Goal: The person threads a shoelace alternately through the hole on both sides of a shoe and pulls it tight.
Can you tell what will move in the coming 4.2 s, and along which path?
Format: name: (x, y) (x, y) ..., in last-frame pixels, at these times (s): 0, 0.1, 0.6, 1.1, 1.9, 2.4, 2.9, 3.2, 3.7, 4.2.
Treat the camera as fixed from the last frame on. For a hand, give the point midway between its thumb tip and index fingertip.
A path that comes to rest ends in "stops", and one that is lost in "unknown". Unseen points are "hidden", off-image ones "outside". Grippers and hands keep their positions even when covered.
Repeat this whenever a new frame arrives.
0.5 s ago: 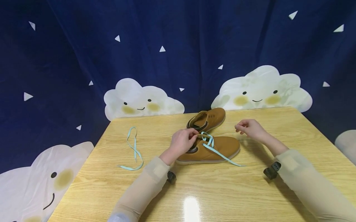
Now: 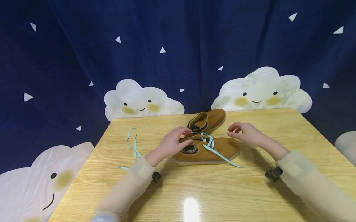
brown shoe laced in light blue: (207, 153) (207, 153) (206, 153) (213, 152) (236, 149) (244, 147) (250, 144) (255, 140) (259, 136) (264, 132)
light blue threaded shoelace: (210, 142) (210, 142) (210, 142) (217, 141) (241, 138) (251, 136) (256, 134) (262, 131) (266, 127) (272, 124)
left hand: (193, 136) (191, 138) (187, 145) (194, 144) (216, 140) (225, 137) (229, 135) (225, 128) (206, 128) (198, 128)
right hand: (229, 133) (226, 135) (216, 146) (222, 146) (244, 143) (253, 143) (258, 141) (263, 138) (267, 135) (273, 131)

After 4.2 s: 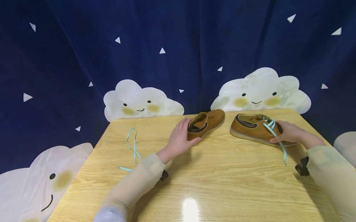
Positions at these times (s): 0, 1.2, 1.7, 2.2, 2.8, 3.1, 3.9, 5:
brown shoe laced in light blue: (263, 133) (272, 129) (268, 132) stops
brown shoe with empty eyelets: (207, 124) (208, 123) (208, 123) (205, 126) (202, 130) (202, 132) (203, 140) (205, 148)
left hand: (197, 128) (195, 128) (196, 128) (192, 129) (188, 133) (188, 134) (187, 139) (189, 145)
right hand: (273, 132) (235, 117) (222, 120) (219, 121) (214, 127) (213, 129) (216, 138) (220, 148)

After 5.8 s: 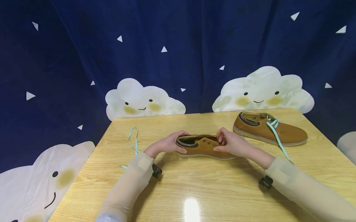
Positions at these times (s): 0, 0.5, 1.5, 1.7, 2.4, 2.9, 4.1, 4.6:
light blue shoelace: (136, 149) (136, 149) (136, 149) (137, 149) (135, 147) (134, 147) (154, 153) (173, 162)
left hand: (190, 144) (186, 142) (136, 159) (137, 161) (137, 162) (134, 161) (160, 131) (192, 141)

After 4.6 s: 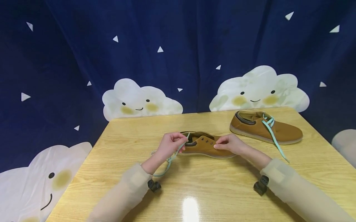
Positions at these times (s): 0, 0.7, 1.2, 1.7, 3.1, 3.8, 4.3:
light blue shoelace: (170, 162) (159, 153) (160, 153) (162, 153) (165, 151) (165, 151) (198, 160)
left hand: (189, 140) (207, 149) (209, 151) (211, 150) (211, 148) (210, 147) (202, 134)

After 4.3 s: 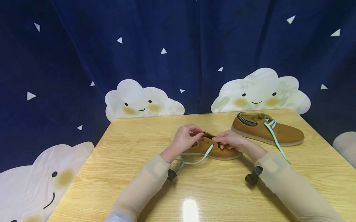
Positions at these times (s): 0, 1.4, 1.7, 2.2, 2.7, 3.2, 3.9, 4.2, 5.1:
light blue shoelace: (200, 160) (203, 153) (204, 155) (211, 150) (211, 148) (212, 146) (215, 142) stops
left hand: (204, 134) (204, 140) (204, 141) (204, 141) (204, 141) (204, 141) (204, 130) (208, 128) (209, 131)
right hand: (215, 142) (226, 127) (229, 126) (248, 116) (261, 109) (277, 100) (266, 104) (252, 111) (283, 100)

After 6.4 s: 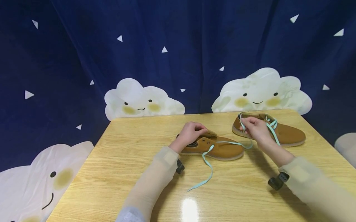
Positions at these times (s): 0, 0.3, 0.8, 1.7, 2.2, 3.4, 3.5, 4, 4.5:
light blue shoelace: (219, 142) (219, 142) (213, 146) stops
right hand: (242, 121) (229, 129) (222, 136) (218, 139) (218, 138) (216, 135) stops

